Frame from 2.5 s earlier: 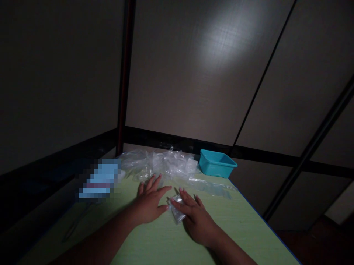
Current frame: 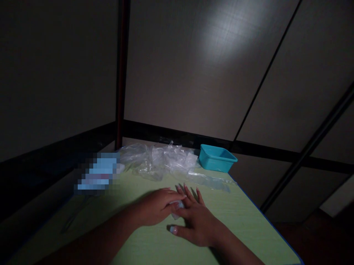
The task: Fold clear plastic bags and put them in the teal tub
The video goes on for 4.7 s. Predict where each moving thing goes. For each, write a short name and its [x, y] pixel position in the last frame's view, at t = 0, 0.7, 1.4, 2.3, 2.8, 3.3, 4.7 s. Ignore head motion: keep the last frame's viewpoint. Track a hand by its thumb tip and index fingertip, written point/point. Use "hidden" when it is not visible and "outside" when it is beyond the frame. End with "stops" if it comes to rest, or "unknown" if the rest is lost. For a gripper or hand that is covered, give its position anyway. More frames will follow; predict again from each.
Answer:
left hand: [178, 205]/[188, 201] [174, 208]/[179, 205] [176, 215]/[184, 196] [181, 199]/[187, 189] [181, 203]/[188, 193] [174, 200]/[184, 190] [178, 212]/[188, 198]
right hand: [174, 233]/[169, 211] [179, 247]/[172, 210] [175, 251]/[169, 215] [182, 250]/[177, 207] unknown

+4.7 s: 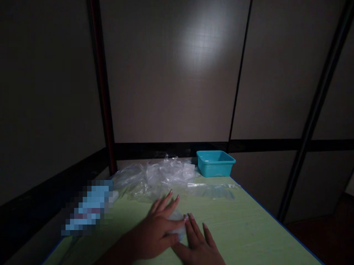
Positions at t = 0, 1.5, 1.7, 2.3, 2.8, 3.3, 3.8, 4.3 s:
left hand: [177, 235]/[186, 216] [167, 218]/[176, 204] [167, 220]/[178, 210] [183, 245]/[192, 219] [172, 222]/[182, 210] [163, 212]/[171, 197] [165, 219]/[176, 208] [169, 223]/[178, 214]
right hand: [178, 256]/[169, 234] outside/[170, 234] outside/[171, 234] outside/[171, 242] outside/[171, 232] unknown

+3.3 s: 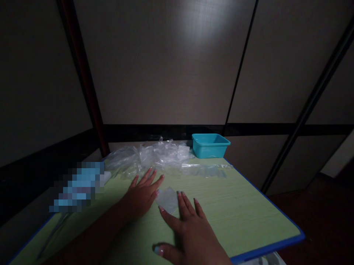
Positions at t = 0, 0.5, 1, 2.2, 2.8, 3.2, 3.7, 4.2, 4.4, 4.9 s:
left hand: [156, 190]/[165, 177] [159, 196]/[169, 186] [162, 200]/[171, 191] [158, 195]/[169, 187] [162, 188]/[169, 180] [153, 179]/[150, 178] [143, 184]/[141, 180] [148, 184]/[144, 180] [147, 186]/[146, 181] [163, 199]/[172, 192]

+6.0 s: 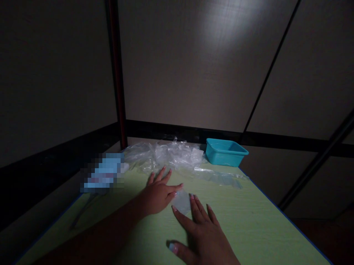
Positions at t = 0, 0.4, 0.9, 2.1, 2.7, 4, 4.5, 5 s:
left hand: [174, 193]/[181, 184] [172, 188]/[179, 179] [173, 194]/[181, 189] [176, 204]/[181, 193] [174, 198]/[179, 190] [173, 193]/[179, 186] [174, 196]/[180, 189] [171, 192]/[177, 183]

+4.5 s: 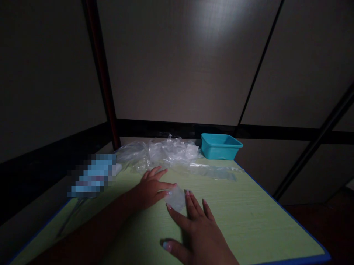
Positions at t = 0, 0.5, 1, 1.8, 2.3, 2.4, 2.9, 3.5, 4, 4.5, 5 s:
left hand: [168, 193]/[175, 186] [166, 189]/[172, 180] [169, 196]/[176, 187] [169, 193]/[177, 186] [169, 193]/[177, 186] [170, 194]/[178, 185] [173, 199]/[176, 193] [172, 206]/[177, 191] [171, 206]/[177, 189] [165, 192]/[168, 189] [170, 198]/[176, 189]

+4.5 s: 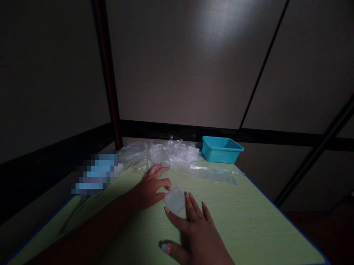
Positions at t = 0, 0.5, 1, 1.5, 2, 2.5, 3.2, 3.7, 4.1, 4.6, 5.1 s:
left hand: [165, 192]/[168, 190] [170, 199]/[176, 191] [170, 206]/[177, 187] [171, 214]/[168, 199] [169, 201]/[169, 199] [171, 204]/[170, 203] [170, 205]/[170, 202] [170, 206]/[171, 201] [169, 202]/[173, 187] [168, 203]/[174, 185] [169, 201]/[173, 184]

